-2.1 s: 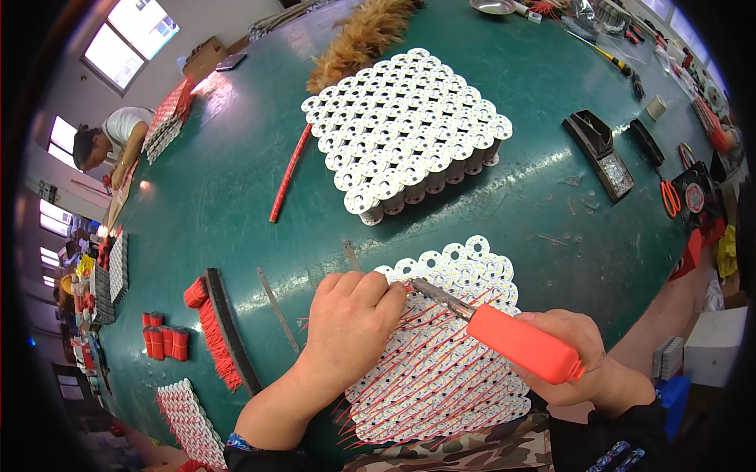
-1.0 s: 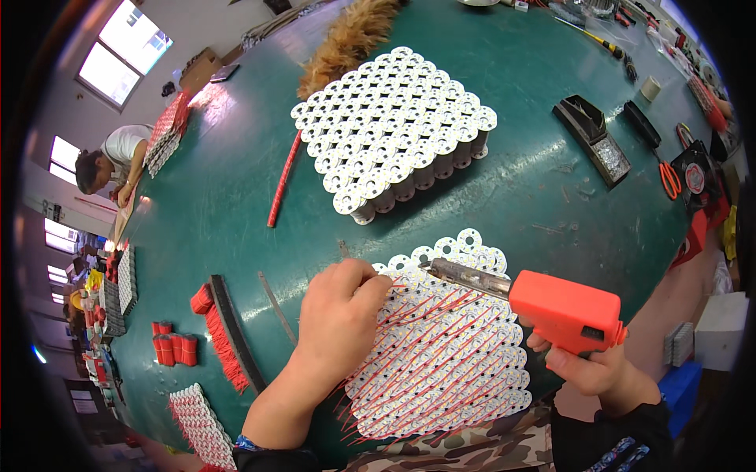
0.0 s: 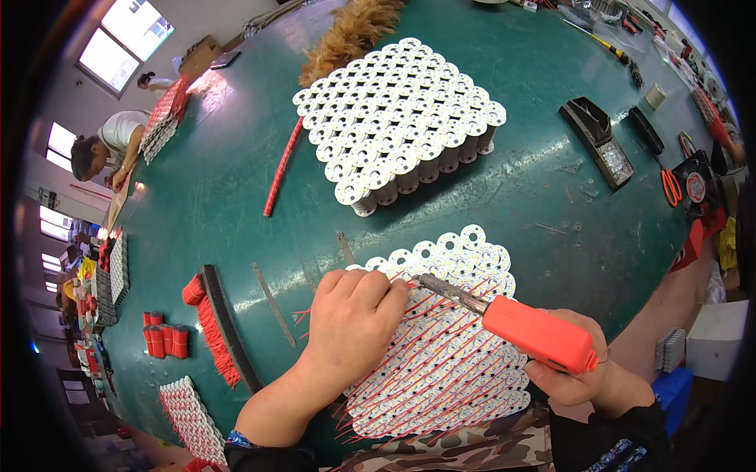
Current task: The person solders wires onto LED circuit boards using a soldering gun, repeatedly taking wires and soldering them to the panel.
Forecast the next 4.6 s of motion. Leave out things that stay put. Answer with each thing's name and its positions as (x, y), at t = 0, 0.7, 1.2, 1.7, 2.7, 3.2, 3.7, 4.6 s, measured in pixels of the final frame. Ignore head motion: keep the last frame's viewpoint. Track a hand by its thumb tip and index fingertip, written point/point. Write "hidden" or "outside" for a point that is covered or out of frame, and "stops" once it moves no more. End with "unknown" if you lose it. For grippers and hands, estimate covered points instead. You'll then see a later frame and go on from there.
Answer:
red soldering gun: (522, 327) (529, 330) (547, 320) (538, 315) (533, 320) (524, 326) (521, 332) (519, 338)
left hand: (396, 302)/(400, 289) (395, 303)/(398, 288) (389, 300)/(401, 286) (407, 290)/(417, 277) stops
right hand: (521, 367)/(526, 319) (524, 372)/(534, 323) (540, 365)/(549, 317) (539, 360)/(546, 308) (535, 363)/(546, 305) (531, 369)/(540, 307) (530, 370)/(536, 312) (530, 367)/(535, 316)

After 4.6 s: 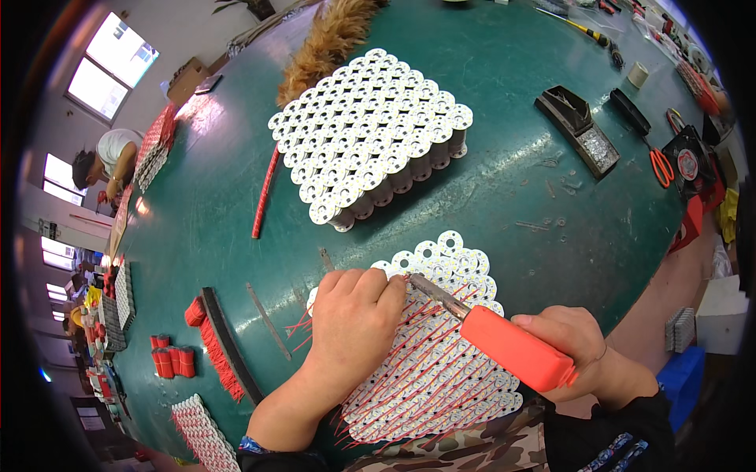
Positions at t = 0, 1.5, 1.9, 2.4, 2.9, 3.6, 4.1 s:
red soldering gun: (502, 341) (527, 329) (523, 333) (522, 337) (519, 341) (549, 322) (545, 316)
left hand: (388, 302)/(399, 284) (398, 301)/(406, 290) (404, 302)/(408, 288) (404, 301)/(409, 288) (405, 303)/(411, 287) (395, 301)/(404, 289) (410, 290)/(424, 277)
right hand: (518, 369)/(514, 319) (529, 360)/(533, 316) (530, 363)/(531, 317) (530, 367)/(532, 319) (528, 370)/(531, 323) (545, 356)/(558, 310) (543, 350)/(557, 305)

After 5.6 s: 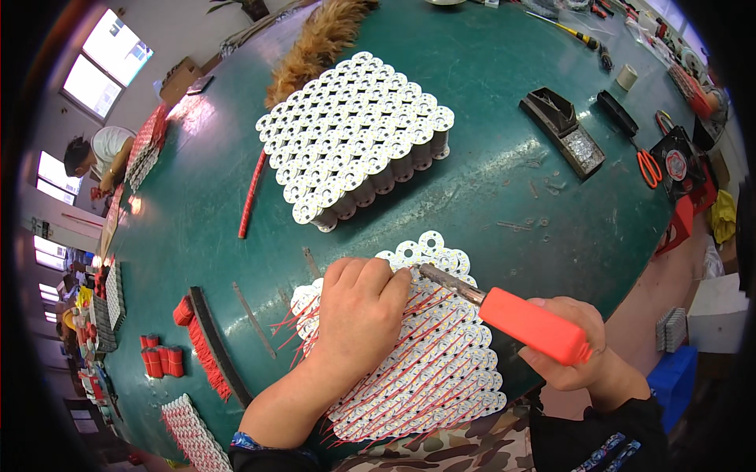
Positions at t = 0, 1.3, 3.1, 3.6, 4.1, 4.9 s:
red soldering gun: (521, 320) (578, 312) (595, 307) (592, 307) (591, 308) (589, 313)
small bunch of red wires: hidden (208, 346) (207, 341) (214, 336) (193, 324) (287, 281)
left hand: (394, 293)/(406, 274) (205, 350)/(198, 339) (204, 352)/(205, 347) (209, 343)/(206, 335) (195, 330)/(194, 329) (269, 297)/(274, 287)
right hand: (523, 354)/(528, 305) (571, 363)/(570, 324) (585, 355)/(591, 319) (584, 355)/(586, 321) (583, 353)/(589, 318) (570, 359)/(575, 329)

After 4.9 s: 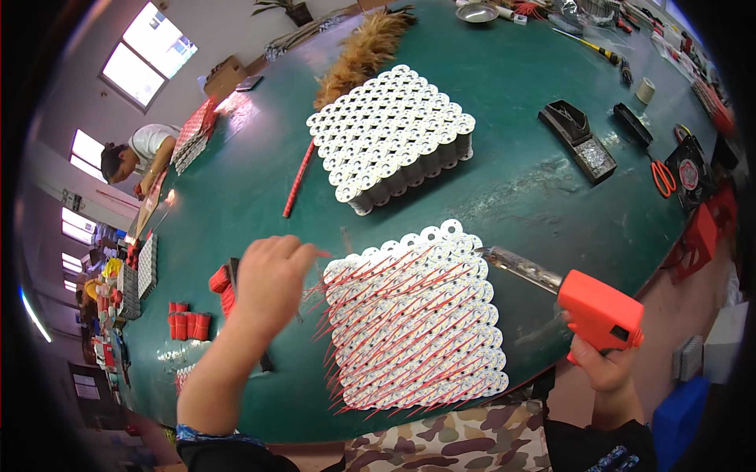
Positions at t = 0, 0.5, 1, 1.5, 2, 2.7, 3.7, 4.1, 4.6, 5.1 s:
red soldering gun: (591, 303) (558, 292) (541, 301) (536, 305) (543, 305) (565, 288) (549, 291) (546, 292) (560, 290) (563, 297)
small bunch of red wires: (323, 254) (440, 261) (435, 256) (437, 257) (437, 257) (448, 248) (454, 247) (453, 247) (451, 249) (461, 250)
left hand: (305, 266)/(310, 258) (424, 274)/(431, 261) (426, 276)/(432, 263) (428, 277)/(434, 263) (427, 277)/(433, 263) (430, 266)/(441, 251) (439, 264)/(445, 252) (437, 265)/(446, 253) (436, 265)/(444, 253) (438, 271)/(454, 254)
right hand: (572, 347)/(577, 318) (545, 338)/(554, 297) (533, 339)/(544, 291) (535, 338)/(542, 291) (538, 342)/(546, 297) (553, 330)/(568, 285) (543, 327)/(556, 276) (541, 327)/(555, 275) (552, 326)/(567, 277) (553, 330)/(570, 284)

